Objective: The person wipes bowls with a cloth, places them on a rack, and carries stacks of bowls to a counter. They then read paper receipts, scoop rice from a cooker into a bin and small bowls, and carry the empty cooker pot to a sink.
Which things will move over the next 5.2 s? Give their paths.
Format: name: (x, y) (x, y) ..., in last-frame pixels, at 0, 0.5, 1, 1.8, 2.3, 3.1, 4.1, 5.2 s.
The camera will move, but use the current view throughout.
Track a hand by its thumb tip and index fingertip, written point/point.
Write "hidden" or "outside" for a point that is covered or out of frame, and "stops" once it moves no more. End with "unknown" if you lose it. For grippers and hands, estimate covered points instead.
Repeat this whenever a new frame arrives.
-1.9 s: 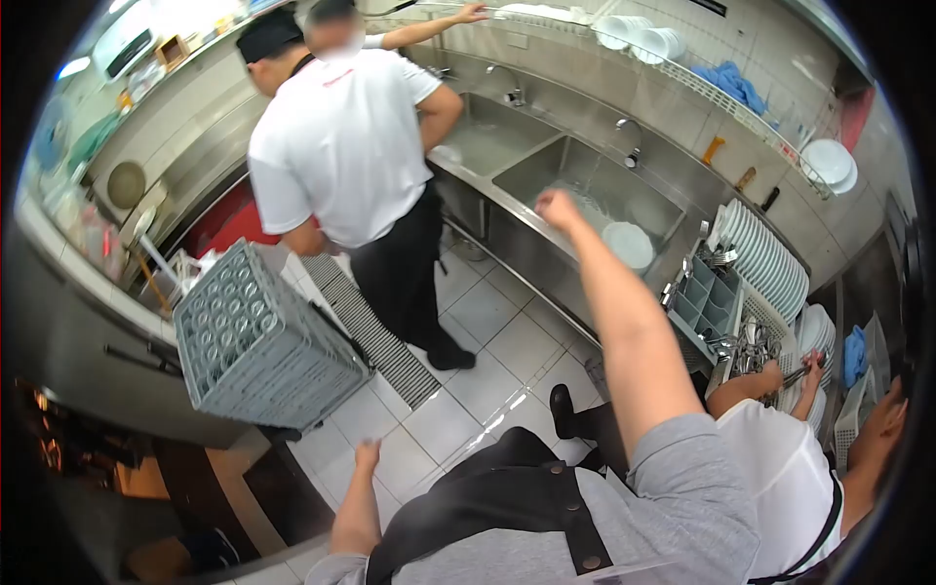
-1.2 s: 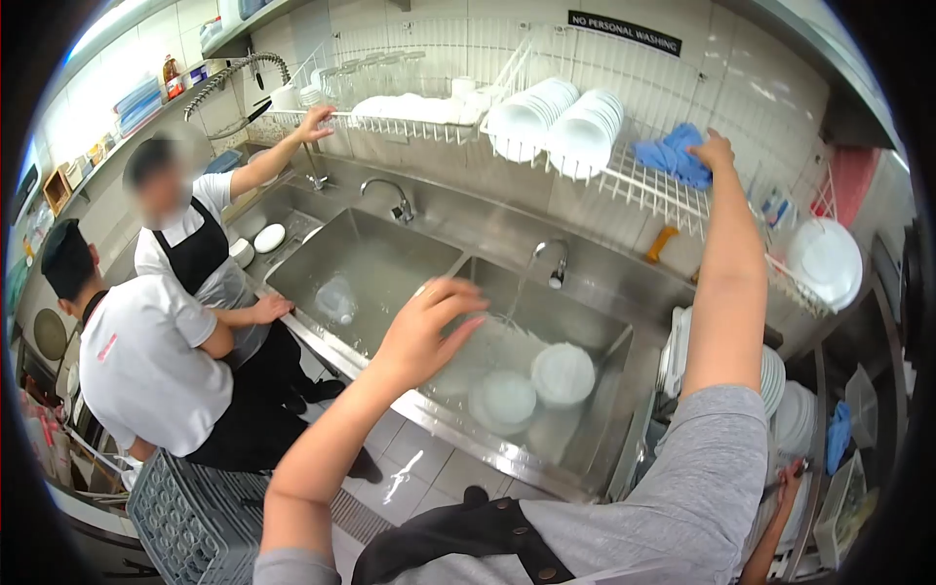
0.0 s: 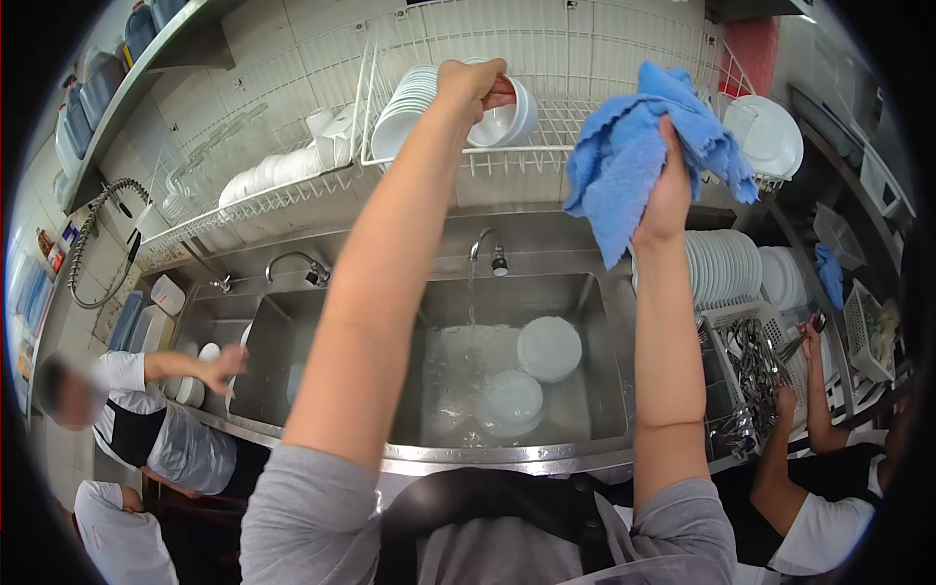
blue cloth: (648, 151) (586, 129) (575, 268) (623, 365) (621, 228) (670, 292) (607, 344) (613, 263)
small white bowl: (499, 114) (480, 93) (507, 268) (622, 129) (612, 139) stops
small white bowl: hidden hidden (517, 120) (517, 120) (504, 112) (642, 165) (613, 124) (613, 124)
small white bowl: hidden hidden hidden hidden (540, 110) (540, 110) (485, 123) (608, 214)
left hand: (501, 64)/(499, 74) (453, 70)/(463, 89) (470, 235)/(496, 239) (611, 135)/(603, 121) (522, 128)/(516, 125) (617, 187)/(614, 175) (473, 93)/(479, 87) (561, 214)/(589, 186)
right hand: (668, 124)/(639, 105) (545, 175)/(549, 142) (559, 286)/(540, 258) (612, 336)/(601, 334) (608, 251)/(607, 229) (678, 257)/(652, 242) (591, 322)/(588, 317) (602, 228)/(619, 202)

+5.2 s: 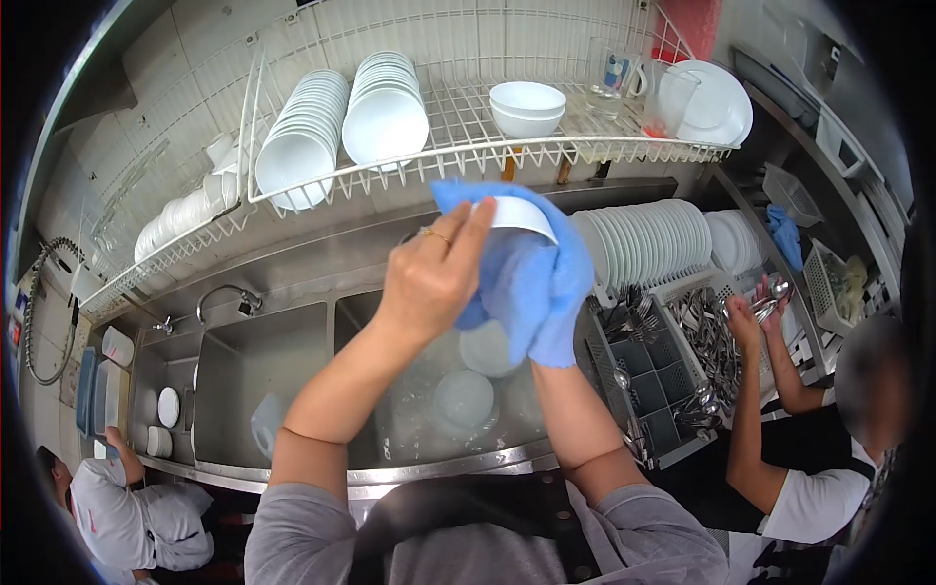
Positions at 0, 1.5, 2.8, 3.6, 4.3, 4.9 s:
blue cloth: (529, 281) (538, 286) (624, 330) (408, 263) (424, 298) (477, 409)
small white bowl: (512, 231) (526, 98) stops
small white bowl: (385, 127) (373, 106) (526, 85) stops
small white bowl: hidden hidden (398, 125) (427, 148) (352, 289) (410, 261)
left hand: (461, 232)/(488, 196) (345, 90)/(340, 78) (453, 66)/(423, 59) (377, 161)/(364, 144) (335, 298)/(329, 285) (364, 232)/(362, 218)
right hand: (511, 243)/(530, 207) (511, 299)/(512, 255) (657, 322)/(622, 298) (357, 257)/(361, 183) (419, 269)/(397, 251) (492, 365)/(452, 374)

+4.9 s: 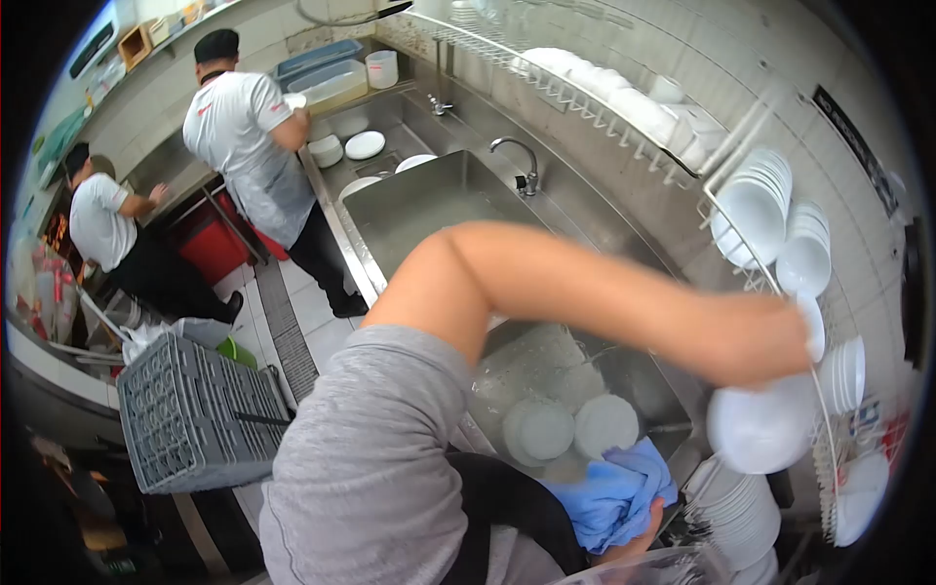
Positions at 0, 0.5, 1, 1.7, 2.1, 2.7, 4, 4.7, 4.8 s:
blue cloth: (611, 494) (603, 498) (632, 490) (783, 458) (734, 485) (703, 544) (759, 469) (692, 471) (687, 487)
small white bowl: (762, 421) (884, 360) (865, 389) stops
small white bowl: (809, 328) (809, 328) (809, 328) (827, 382) (771, 417) (862, 397) (872, 375) stops
small white bowl: hidden hidden hidden (842, 325) (842, 325) hidden (848, 335) (859, 356) (846, 344)
left hand: (768, 368)/(775, 357) (875, 337)/(878, 326) (837, 359)/(829, 330) (843, 376)/(821, 374) (795, 370)/(794, 392) (877, 414)/(880, 387) (844, 288)/(862, 293) (851, 316)/(864, 317) (843, 303)/(852, 300)
right hand: (659, 489)/(629, 456) (617, 502)/(615, 489) (671, 499)/(652, 476) (758, 498)/(755, 433) (771, 474)/(780, 431) (731, 518)/(720, 509) (716, 483)/(737, 456) (721, 485)/(725, 453) (708, 492)/(712, 464)

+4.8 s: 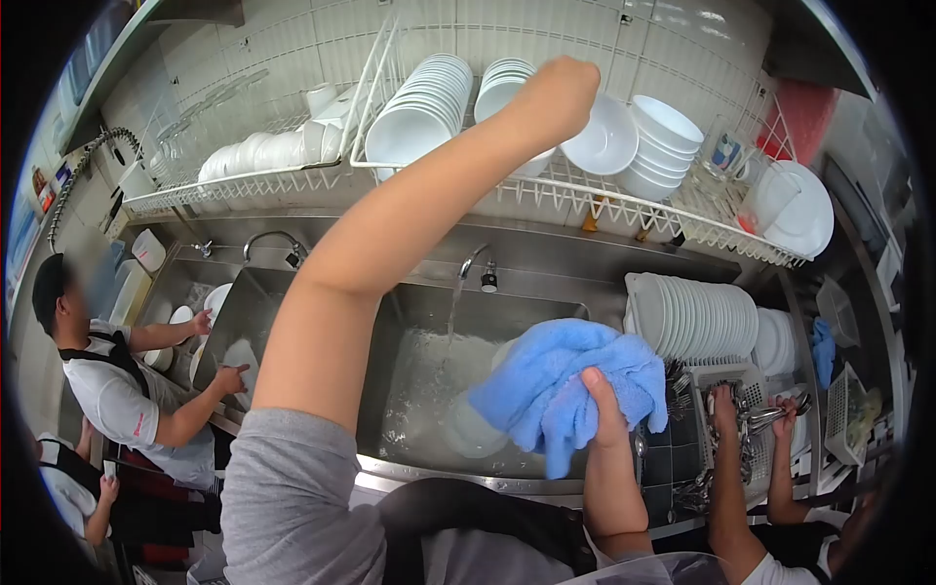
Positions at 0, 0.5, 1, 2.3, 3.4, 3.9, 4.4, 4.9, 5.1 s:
blue cloth: (567, 383) (652, 335) (614, 300) (620, 392) (565, 310) (558, 353) (586, 394) (554, 386) (548, 390)
small white bowl: (600, 135) (589, 178) stops
small white bowl: hidden (512, 136) (565, 306) (593, 165) stops
small white bowl: hidden hidden (505, 117) (521, 116) (503, 308) (546, 308) (606, 123) (595, 150) (595, 150)
left hand: (573, 106)/(582, 95) (519, 172)/(513, 149) (564, 351)/(567, 338) (514, 78)/(516, 76) (486, 279)/(505, 256) (517, 313)/(526, 284) (579, 105)/(567, 90) (482, 88)/(486, 82) (491, 72)/(494, 67)
right hand: (589, 372)/(576, 344) (698, 357)/(664, 317) (631, 296)/(576, 232) (648, 362)/(613, 354) (525, 288)/(534, 269) (535, 316)/(541, 310) (567, 363)/(563, 358) (538, 357)/(536, 351) (520, 363)/(521, 357)

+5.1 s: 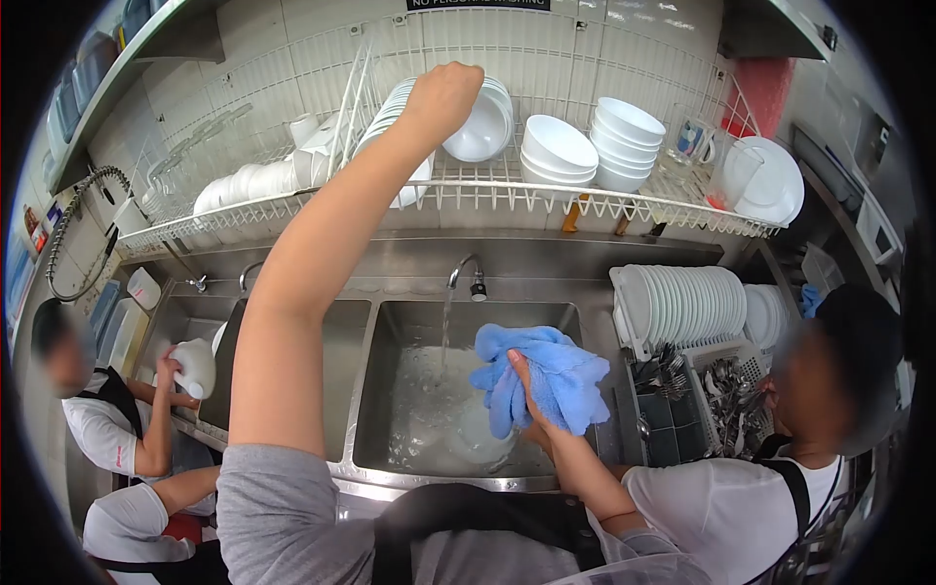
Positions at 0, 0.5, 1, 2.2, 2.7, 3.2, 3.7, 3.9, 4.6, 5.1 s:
blue cloth: (541, 377) (551, 344) (486, 319) (542, 378) (525, 377) (543, 302) (545, 357) (582, 362) (585, 372) (566, 313)
small white bowl: (477, 127) (488, 319) (481, 287) (560, 143) stops
small white bowl: hidden (469, 128) (469, 128) (477, 135) (478, 119) (497, 280) (513, 293) (562, 253) (573, 133) (573, 133)
small white bowl: hidden hidden hidden hidden hidden (477, 143) (477, 143) (477, 143) (492, 143) (522, 263)
left hand: (457, 91)/(460, 86) (455, 311)/(467, 270) (456, 307)/(464, 276) (492, 132)/(486, 133) (488, 135)/(489, 120) (520, 354)/(522, 332) (484, 327)/(496, 314) (524, 275)/(528, 255) (478, 159)/(486, 141) (517, 330)/(516, 316)
right hand: (512, 355)/(512, 350) (513, 351)/(510, 337) (487, 293)/(479, 286) (527, 358)/(529, 342) (520, 341)/(518, 335) (520, 308)/(513, 284) (567, 292)/(547, 271) (618, 280)/(584, 264) (623, 349)/(583, 329) (567, 294)/(568, 259)

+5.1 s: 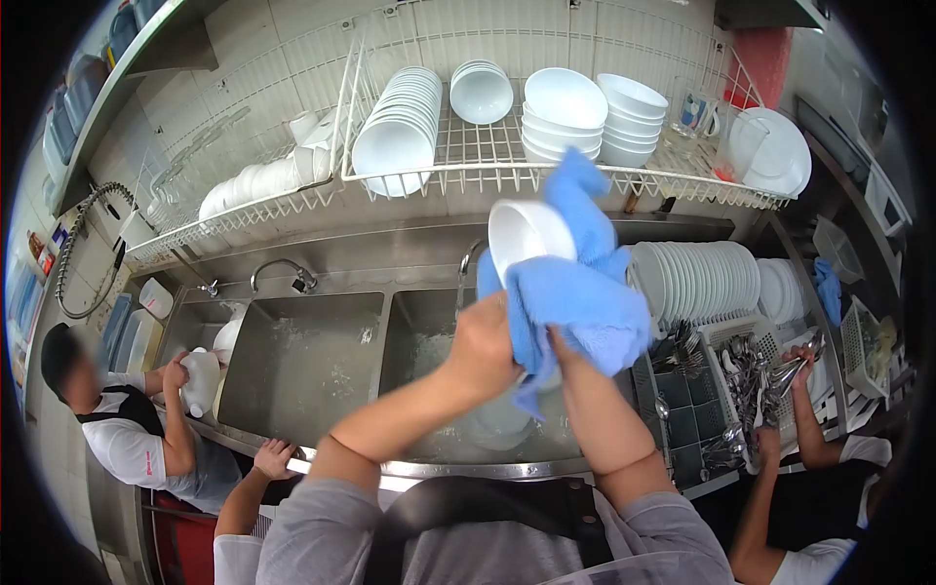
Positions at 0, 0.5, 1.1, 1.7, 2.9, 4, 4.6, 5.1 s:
blue cloth: (578, 292) (569, 349) (622, 344) (621, 335) (639, 212) (605, 53) hidden hidden
small white bowl: (623, 156) (623, 156) (623, 156) (623, 156) (623, 156) (623, 156) (616, 155) (624, 112)
small white bowl: (626, 146) (626, 146) (626, 146) (626, 146) (626, 146) (626, 146) (617, 146) (630, 105)
small white bowl: (627, 136) (627, 136) (627, 136) (627, 136) (627, 136) (627, 136) (619, 137) (636, 98)
small white bowl: (629, 126) (629, 126) (629, 126) (629, 126) (629, 126) (629, 126) (620, 126) (641, 91)
small white bowl: (630, 114) (630, 114) (630, 114) (630, 114) (630, 114) (630, 114) (624, 116) (649, 83)
small white bowl: (632, 95) (632, 95) (632, 95) (632, 95) (632, 95) (632, 95) (626, 96) (660, 72)
small white bowl: (557, 158) (557, 158) (557, 158) (557, 158) (557, 158) (557, 158) (554, 159) (585, 116)
small white bowl: (560, 148) (560, 148) (560, 148) (560, 148) (560, 148) (560, 148) (553, 148) (580, 106)
small white bowl: (562, 136) (562, 136) (562, 136) (562, 136) (562, 136) (562, 136) (553, 136) (573, 96)
small white bowl: (563, 124) (563, 124) (563, 124) (563, 124) (563, 124) (563, 124) (552, 125) (566, 84)
small white bowl: (565, 98) (565, 98) (565, 98) (565, 98) (565, 98) (565, 98) (562, 112) (580, 70)
small white bowl: (529, 243) (553, 267) (578, 90) (563, 86) (564, 92) (557, 93) (543, 89) (533, 51)
left hand: (529, 312)/(527, 297) (519, 293)/(535, 274) (567, 100)/(570, 89) (545, 85)/(538, 76) (550, 85)/(541, 73) (542, 82)/(525, 99) (535, 112)/(519, 110) (545, 85)/(542, 82)
right hand: (578, 273)/(577, 237) (595, 274)/(590, 251) (640, 316)/(622, 305) (634, 316)/(617, 297) (595, 185)/(595, 170) (654, 62)/(675, 80) (642, 120)/(630, 112) (666, 98)/(643, 86)

